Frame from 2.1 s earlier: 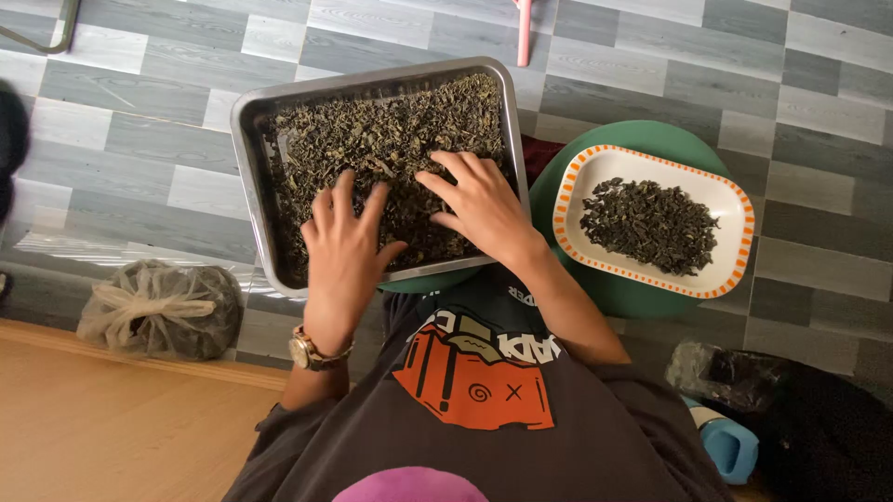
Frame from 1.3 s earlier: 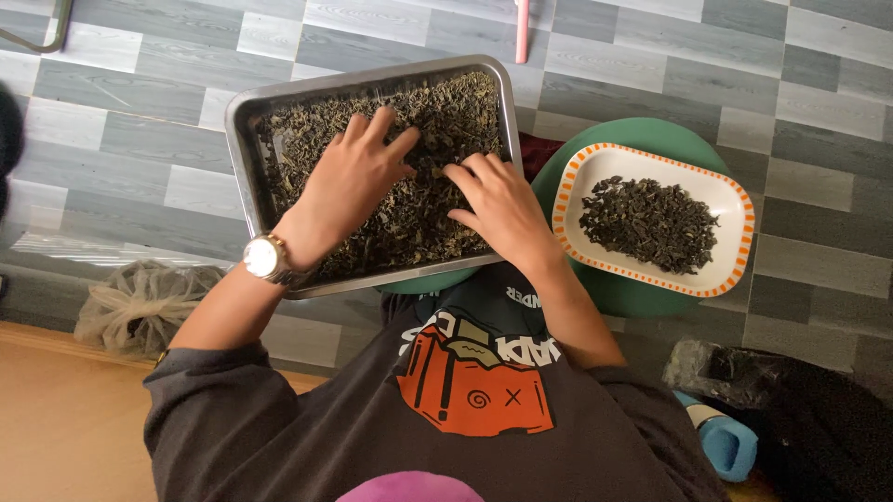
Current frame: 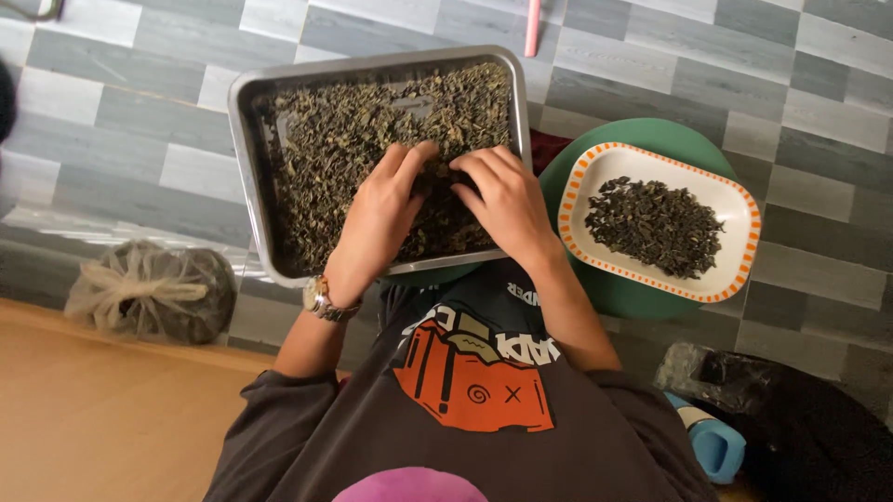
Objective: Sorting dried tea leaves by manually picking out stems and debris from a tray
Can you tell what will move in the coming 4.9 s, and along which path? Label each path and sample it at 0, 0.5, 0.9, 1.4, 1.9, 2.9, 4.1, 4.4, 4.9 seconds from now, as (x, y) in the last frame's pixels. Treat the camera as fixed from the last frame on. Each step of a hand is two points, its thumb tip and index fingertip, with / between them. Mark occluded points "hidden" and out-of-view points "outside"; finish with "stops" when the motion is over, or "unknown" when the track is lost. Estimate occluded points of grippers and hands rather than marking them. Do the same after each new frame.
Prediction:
small dried tea stem: hidden hidden hidden hidden hidden hidden (459, 186) (460, 189) (533, 182)
left hand: (419, 199)/(435, 147) (411, 202)/(415, 158) (411, 186)/(421, 172) (424, 186)/(434, 180) (440, 192)/(439, 183) (420, 215)/(409, 197) (460, 193)/(453, 183) (453, 189)/(454, 185) (415, 188)/(416, 192)
right hand: (456, 184)/(452, 165) (453, 184)/(446, 170) (449, 185)/(447, 174) (450, 186)/(450, 183) (463, 180)/(456, 177) (476, 189)/(467, 176) (460, 187)/(464, 184) (463, 189)/(462, 188) (538, 179)/(540, 180)

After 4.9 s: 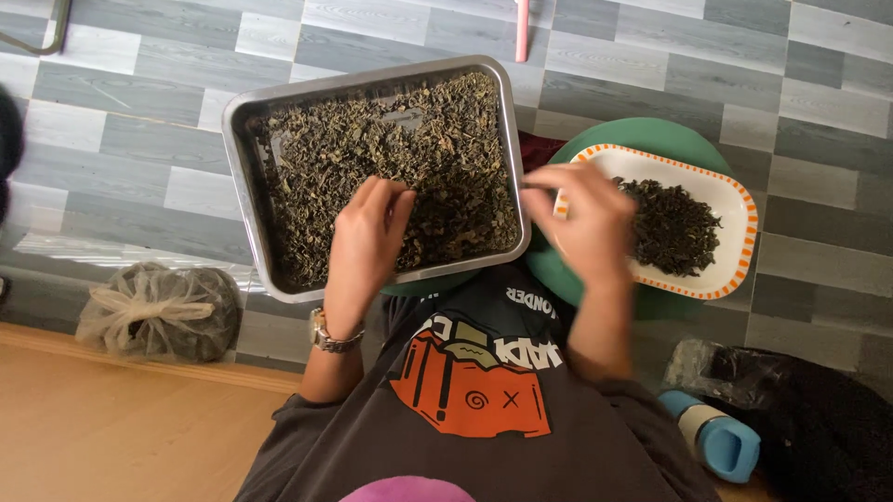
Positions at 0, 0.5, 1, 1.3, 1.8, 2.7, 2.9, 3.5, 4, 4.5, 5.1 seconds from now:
small dried tea stem: (522, 185) (604, 183) hidden hidden hidden hidden hidden hidden hidden hidden hidden
small dried tea stem: hidden hidden hidden hidden hidden (425, 183) (430, 177) (410, 182) hidden hidden (523, 187)
left hand: (407, 197)/(409, 201) (378, 209)/(367, 204) (390, 218)/(376, 213) (394, 220)/(378, 213) (398, 216)/(380, 208) (414, 191)/(415, 187) (412, 194)/(412, 190) (379, 198)/(380, 196) (401, 209)/(396, 197) (395, 216)/(398, 207) (398, 213)/(394, 213)
right hand: (527, 182)/(528, 183) (601, 178)/(619, 163) (452, 158)/(438, 151) (454, 160)/(443, 157) (448, 156)/(443, 156) (426, 185)/(426, 174) (436, 179)/(429, 172) (423, 190)/(414, 183) (423, 191)/(423, 192) (421, 196)/(421, 197) (523, 189)/(523, 184)

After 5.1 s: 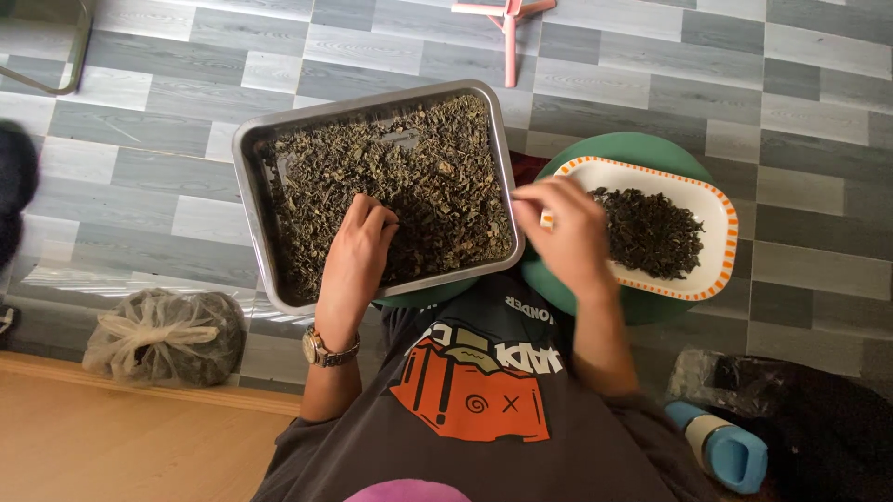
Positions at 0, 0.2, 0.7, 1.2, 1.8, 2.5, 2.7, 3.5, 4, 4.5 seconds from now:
small dried tea stem: (513, 198) (591, 203) hidden hidden hidden hidden hidden hidden hidden hidden
small dried tea leaf piece: hidden hidden (405, 206) (428, 210) (439, 207) (440, 205) (443, 203) (442, 224) (483, 220) (624, 205)
left hand: (397, 228)/(393, 228) (394, 224)/(391, 223) (400, 210)/(399, 207) (424, 214)/(425, 207) (434, 214)/(428, 204) (431, 212)/(435, 204) (433, 212)/(437, 206) (439, 235)/(446, 235) (416, 258)/(376, 220) (385, 258)/(328, 201)
right hand: (514, 200)/(513, 195) (598, 202)/(594, 202) (531, 213)/(531, 201) (434, 207)/(429, 202) (448, 205)/(448, 197) (449, 207)/(451, 201) (451, 204)/(452, 198) (442, 224)/(435, 223) (492, 215)/(484, 215) (630, 212)/(625, 210)

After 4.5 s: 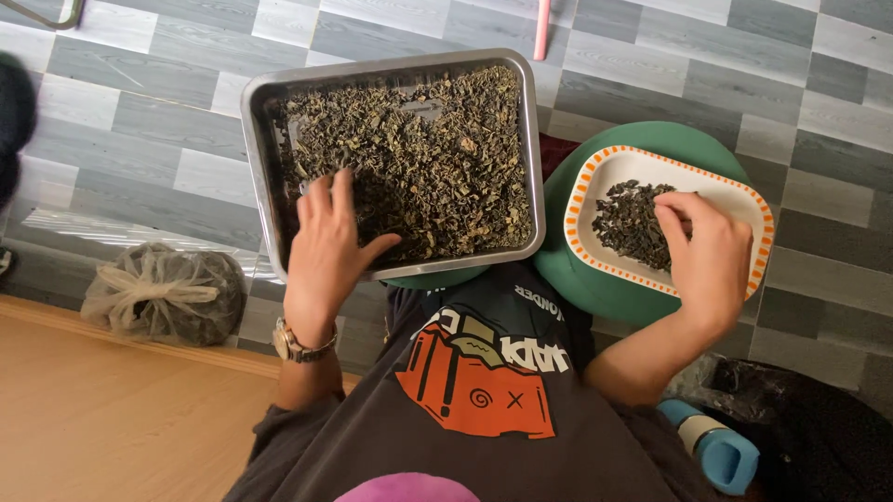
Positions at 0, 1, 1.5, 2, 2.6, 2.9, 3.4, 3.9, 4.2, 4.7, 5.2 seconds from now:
left hand: (400, 235)/(344, 170) (441, 214)/(449, 107) (451, 196)/(451, 101) (455, 194)/(472, 106) (427, 153)/(449, 128) (446, 157)/(455, 145) (444, 173)/(444, 158) (447, 96)/(439, 108) (481, 116)/(453, 103) (464, 129)/(456, 108) (442, 104)/(446, 116)
right hand: (663, 209)/(658, 206) (477, 234)/(483, 163) (461, 224)/(458, 160) (468, 227)/(469, 176) (494, 192)/(490, 181) (482, 171)/(472, 158) (482, 164)/(475, 163) (473, 162)/(476, 163) (479, 166)/(481, 169) (481, 172)/(485, 173) (495, 172)/(496, 163)

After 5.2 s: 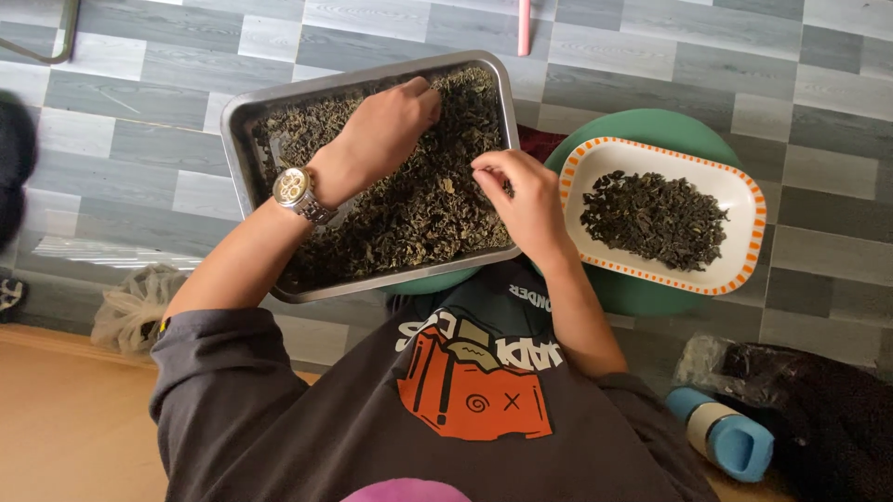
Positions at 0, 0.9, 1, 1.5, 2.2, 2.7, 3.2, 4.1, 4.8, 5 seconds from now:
small dark tea leaf piece: hidden hidden hidden hidden hidden (460, 148) (466, 176) (658, 194) hidden hidden
left hand: (420, 110)/(425, 121) (444, 130)/(444, 118) (446, 119)/(448, 113) (426, 121)/(458, 122) (451, 115)/(451, 122) (445, 154)/(448, 149) (466, 188)/(469, 171) (435, 157)/(441, 151) (441, 113)/(474, 101) (445, 114)/(468, 103)
right hand: (476, 174)/(475, 166) (467, 186)/(472, 179) (467, 185)/(473, 180) (468, 186)/(473, 184) (472, 186)/(476, 185) (477, 173)/(483, 155) (471, 177)/(463, 172) (670, 194)/(664, 203) (708, 180)/(704, 182) (704, 179)/(700, 183)

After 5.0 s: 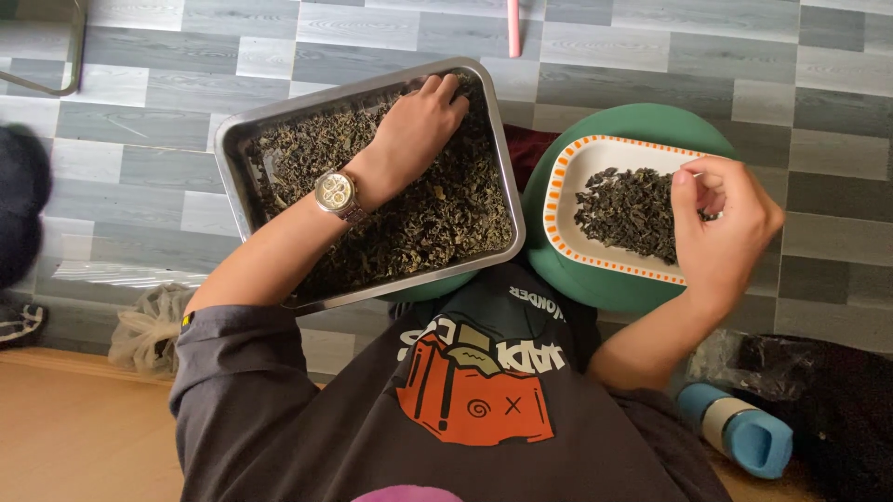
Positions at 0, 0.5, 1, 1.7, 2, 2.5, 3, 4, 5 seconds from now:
left hand: (431, 121)/(453, 108) (431, 125)/(445, 117) (425, 144)/(422, 147) (419, 137)/(420, 139) (431, 146)/(425, 147) (425, 137)/(420, 152) (416, 167)/(432, 161) (425, 169)/(422, 153) (485, 198)/(479, 189)
right hand: (689, 170)/(686, 174) (682, 171)/(676, 177) (663, 170)/(659, 176) (655, 170)/(651, 177) (655, 171)/(650, 178) (656, 173)/(652, 177) (650, 172)/(645, 179) (614, 172)/(613, 176) (473, 189)/(489, 162)

